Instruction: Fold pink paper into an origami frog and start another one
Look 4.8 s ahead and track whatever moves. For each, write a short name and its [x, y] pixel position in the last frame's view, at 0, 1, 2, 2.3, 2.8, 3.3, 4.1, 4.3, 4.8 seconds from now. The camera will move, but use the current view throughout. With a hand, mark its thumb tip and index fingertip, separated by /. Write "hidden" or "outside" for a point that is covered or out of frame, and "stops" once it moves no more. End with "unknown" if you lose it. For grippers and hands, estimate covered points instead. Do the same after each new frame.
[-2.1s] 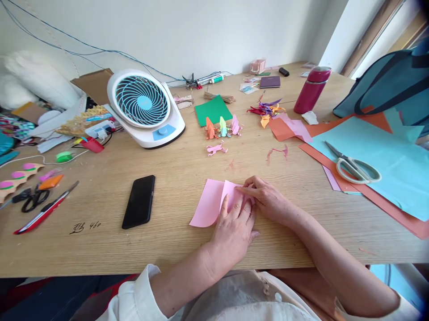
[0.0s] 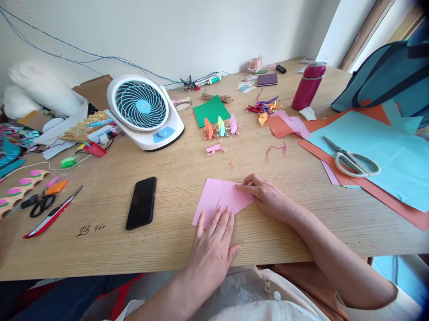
pink origami paper sheet: [221, 198] [224, 196] [226, 197] [229, 200] [231, 198] [229, 201] [237, 191] [241, 179] [246, 164]
left hand: [235, 242]/[232, 217] [241, 253]/[236, 215] [230, 228]/[233, 217] [222, 217]/[224, 211] [219, 204]/[218, 186] [209, 191]/[204, 183] [220, 180]/[214, 180] [219, 160]/[217, 161] [227, 159]/[225, 171]
right hand: [256, 194]/[234, 190] [241, 231]/[233, 217] [258, 194]/[266, 191] [259, 208]/[262, 202] [251, 215]/[258, 218] [255, 214]/[255, 219] [256, 191]/[258, 173] [249, 173]/[252, 180] [254, 158]/[254, 167]

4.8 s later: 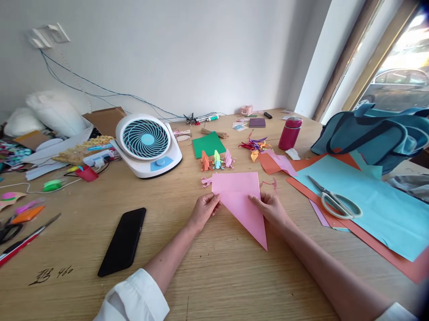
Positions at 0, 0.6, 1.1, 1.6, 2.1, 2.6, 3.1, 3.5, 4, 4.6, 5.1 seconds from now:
pink origami paper sheet: [241, 200] [235, 193] [243, 209] [245, 235] [246, 238] [245, 238] [244, 239] [244, 242] [247, 221] [248, 228] [250, 228]
left hand: [223, 195]/[220, 206] [220, 195]/[218, 205] [233, 210]/[225, 220] [235, 233]/[238, 226] [235, 238]/[237, 225] [234, 238]/[235, 230] [219, 213]/[231, 207] stops
right hand: [249, 196]/[249, 203] [239, 214]/[250, 221] [261, 193]/[260, 189] [239, 215]/[229, 214] [237, 213]/[228, 208] [237, 215]/[229, 210] [240, 221]/[230, 216] [240, 226]/[231, 220] [240, 243]/[233, 236] [253, 287]/[236, 273] outside

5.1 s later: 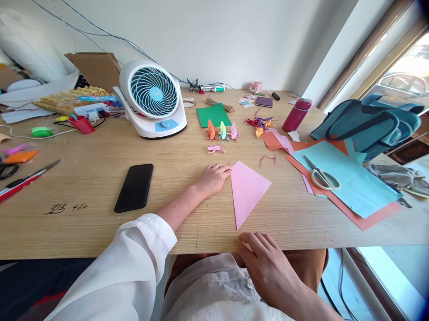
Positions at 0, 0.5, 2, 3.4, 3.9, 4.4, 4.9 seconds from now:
pink origami paper sheet: [247, 190] [247, 190] [251, 194] [248, 164] [255, 161] [242, 192] [243, 195]
left hand: [224, 176]/[233, 173] [223, 175]/[227, 176] [242, 187]/[233, 165] [235, 156]/[229, 161] [240, 155]/[234, 155] [228, 193]/[236, 188] [224, 209]/[235, 193]
right hand: [251, 255]/[237, 251] [254, 228]/[246, 218] [262, 207]/[255, 196] [265, 155]/[257, 154] [268, 156]/[264, 161] [265, 194]/[250, 190] [263, 210]/[251, 199]

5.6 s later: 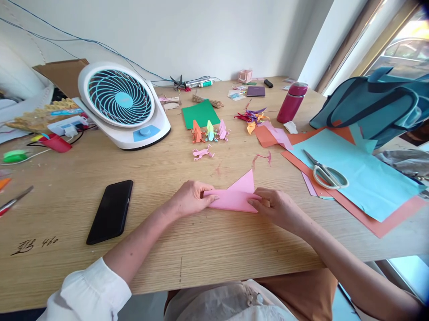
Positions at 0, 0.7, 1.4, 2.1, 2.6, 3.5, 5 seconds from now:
left hand: [216, 196]/[208, 205] [221, 195]/[221, 192] [229, 225]/[241, 210] [230, 227]/[243, 208] stops
right hand: [250, 199]/[263, 209] [249, 197]/[245, 191] [249, 198]/[244, 193] [252, 198]/[247, 194] [262, 219]/[247, 211] [264, 228]/[252, 213] [252, 226]/[249, 209]

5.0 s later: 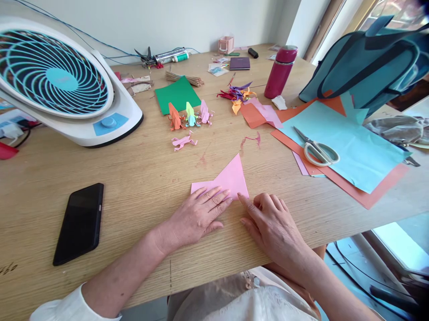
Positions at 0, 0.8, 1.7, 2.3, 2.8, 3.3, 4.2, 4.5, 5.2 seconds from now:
left hand: [222, 223]/[233, 199] [222, 224]/[233, 200] [223, 224]/[233, 200] [222, 223]/[230, 200] [214, 220]/[223, 204] [215, 221]/[223, 205] [211, 223]/[218, 206] [200, 221]/[207, 204] [187, 207]/[198, 202]
right hand: [244, 217]/[239, 200] [244, 218]/[242, 201] [260, 212]/[252, 199] [251, 213]/[243, 201] [252, 212]/[242, 202] [253, 214]/[240, 202] [239, 214]/[231, 202] [236, 215]/[229, 202] [234, 216]/[224, 202]

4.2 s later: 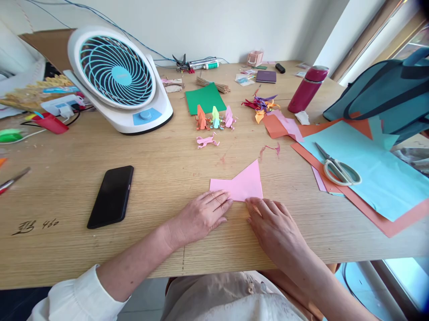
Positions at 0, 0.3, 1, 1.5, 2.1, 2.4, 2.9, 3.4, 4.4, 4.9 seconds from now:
left hand: [225, 218]/[233, 203] [215, 214]/[224, 200] [207, 199]/[216, 196] [209, 202]/[217, 200] [213, 189]/[215, 177] [211, 190]/[215, 178] [209, 187]/[215, 183] [217, 199]/[228, 201] [215, 199]/[227, 206] [213, 197]/[226, 206]
right hand: [253, 215]/[245, 203] [249, 215]/[244, 202] [247, 216]/[239, 201] [240, 215]/[236, 201] [239, 215]/[232, 201] [238, 216]/[231, 200] [237, 214]/[229, 199] [241, 212]/[229, 202] [242, 212]/[225, 206] [240, 213]/[226, 205]

